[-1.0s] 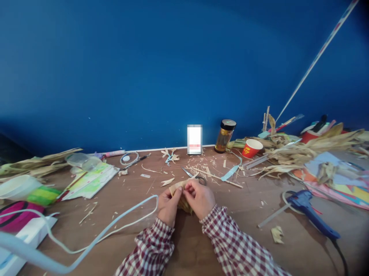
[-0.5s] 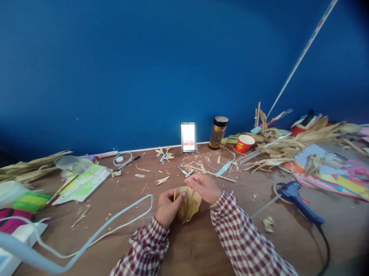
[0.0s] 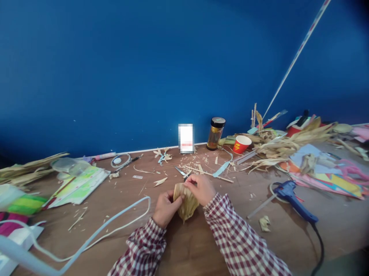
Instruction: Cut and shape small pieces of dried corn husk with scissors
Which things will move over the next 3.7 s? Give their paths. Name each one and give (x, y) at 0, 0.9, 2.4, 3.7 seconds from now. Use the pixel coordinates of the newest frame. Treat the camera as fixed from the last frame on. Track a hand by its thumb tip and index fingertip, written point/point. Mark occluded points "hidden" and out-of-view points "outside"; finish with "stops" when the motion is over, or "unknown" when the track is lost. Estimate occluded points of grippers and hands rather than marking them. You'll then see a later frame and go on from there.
broad tan corn husk piece: (186, 201) (184, 194) (181, 185) (133, 160)
left hand: (186, 196)/(186, 198) (184, 193)/(184, 195) (180, 190)/(179, 194) (182, 179)/(179, 173)
right hand: (185, 183)/(186, 187) (187, 177)/(187, 181) (200, 168)/(196, 173) (194, 171)/(191, 176)

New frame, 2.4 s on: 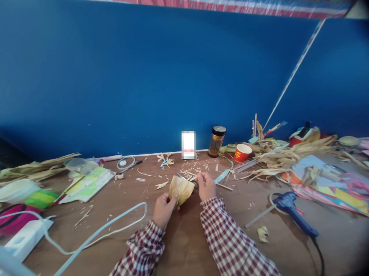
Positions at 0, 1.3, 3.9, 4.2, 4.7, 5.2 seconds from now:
broad tan corn husk piece: (182, 189) (137, 163) stops
bundle of long corn husks: (283, 159) (283, 159) (283, 159) (285, 158) (304, 151) (252, 165)
left hand: (180, 194)/(179, 198) (182, 183)/(179, 177) (180, 188)/(181, 179) stops
right hand: (200, 174)/(196, 179) (194, 177)/(191, 181) (205, 214)/(199, 208) (270, 163)/(270, 168) (323, 142)/(316, 147) unknown

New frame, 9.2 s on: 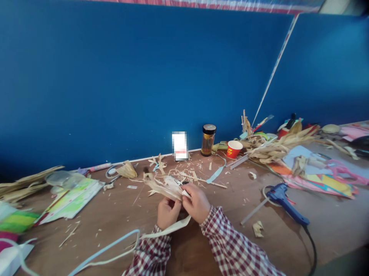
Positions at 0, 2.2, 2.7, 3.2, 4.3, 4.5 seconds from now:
bundle of long corn husks: (179, 195) hidden hidden hidden (275, 153) (275, 153)
pale tapered corn husk leaf: hidden (174, 176) (165, 193) (161, 202) (190, 201) (186, 195)
left hand: (181, 198)/(181, 196) (182, 195)/(190, 210) (171, 204)/(172, 201) (164, 215)/(163, 209) (192, 204)/(189, 204) (184, 200)/(184, 199)

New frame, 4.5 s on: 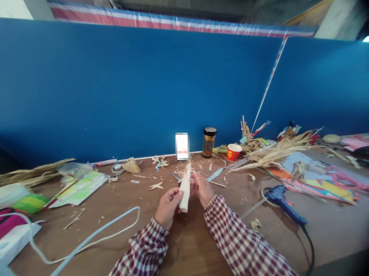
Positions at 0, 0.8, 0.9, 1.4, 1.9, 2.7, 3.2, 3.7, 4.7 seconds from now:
pale tapered corn husk leaf: (186, 189) (181, 176) (179, 176) (180, 178) (181, 180) (175, 176) (161, 168) (162, 169) (167, 171)
left hand: (184, 191)/(184, 193) (182, 190)/(178, 185) (181, 190)/(177, 184) (180, 190)/(175, 186) (177, 189)/(178, 190) (173, 187)/(170, 188) (164, 185)/(163, 186) (164, 183)/(162, 186) (159, 182)/(157, 183)
right hand: (194, 173)/(189, 180) (182, 185)/(183, 187) (181, 185)/(182, 187) (180, 187)/(182, 189) (185, 183)/(183, 190) (181, 186)/(180, 185) (185, 186)/(185, 185) (184, 182)/(181, 180) (181, 190)/(181, 184)

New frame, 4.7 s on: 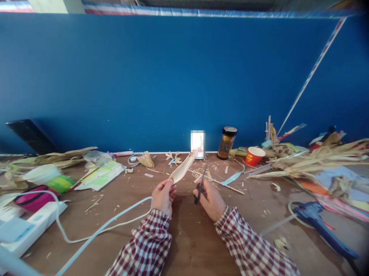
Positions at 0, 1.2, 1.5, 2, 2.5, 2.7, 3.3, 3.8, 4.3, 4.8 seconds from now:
pale tapered corn husk leaf: (182, 169) (197, 178) (197, 177) (198, 177) (198, 177) (198, 176) (195, 172) (202, 174) stops
black-handled scissors: (201, 186) (192, 202) (193, 201) (192, 201) (192, 201) (191, 200) (191, 200) (193, 201) (208, 180) (216, 173)
small pale husk stub: hidden hidden hidden hidden hidden hidden hidden (180, 184) (181, 184) (198, 208)
left hand: (173, 179)/(171, 180) (180, 181)/(178, 183) (181, 182)/(179, 183) (180, 181)/(179, 183) (181, 182)/(180, 184) (182, 182)/(180, 183) (182, 182)/(179, 185) (182, 182)/(179, 184) (183, 183)/(181, 180) (196, 180)/(195, 179)
right hand: (196, 191)/(196, 185) (187, 206)/(187, 203) (188, 203)/(187, 202) (187, 204)/(186, 202) (187, 204)/(187, 203) (187, 204)/(187, 205) (187, 204)/(187, 205) (188, 204)/(190, 208) (203, 184)/(204, 178) (212, 179)/(217, 173)

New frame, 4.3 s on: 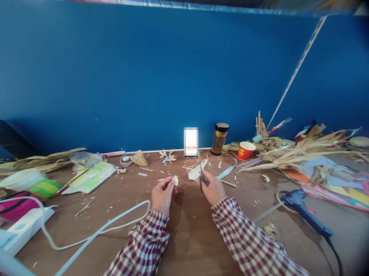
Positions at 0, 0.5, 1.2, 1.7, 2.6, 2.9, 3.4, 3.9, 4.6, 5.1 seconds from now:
pale tapered corn husk leaf: (197, 171) (197, 171) (183, 171) (185, 174) (184, 186) (195, 196) (193, 198) (194, 200) (202, 193) (193, 185)
black-handled scissors: (202, 176) (210, 168) (205, 164) (212, 168) stops
small pale husk stub: (175, 181) (193, 204) stops
left hand: (177, 180)/(176, 177) (190, 176)/(190, 175) (188, 182)/(183, 180) (192, 184)/(188, 184) (184, 182)/(184, 182) (196, 190)/(193, 188) (189, 184)/(189, 182) (187, 183)/(187, 185) (185, 181)/(186, 183) (188, 183)/(188, 186)
right hand: (197, 180)/(199, 174) (206, 174)/(211, 168) (206, 181)/(209, 172) (200, 178)/(198, 181) (190, 187)/(190, 193) (193, 182)/(192, 186) (193, 184)/(193, 188) (193, 181)/(194, 185) (200, 176)/(204, 184) (193, 182)/(194, 189)

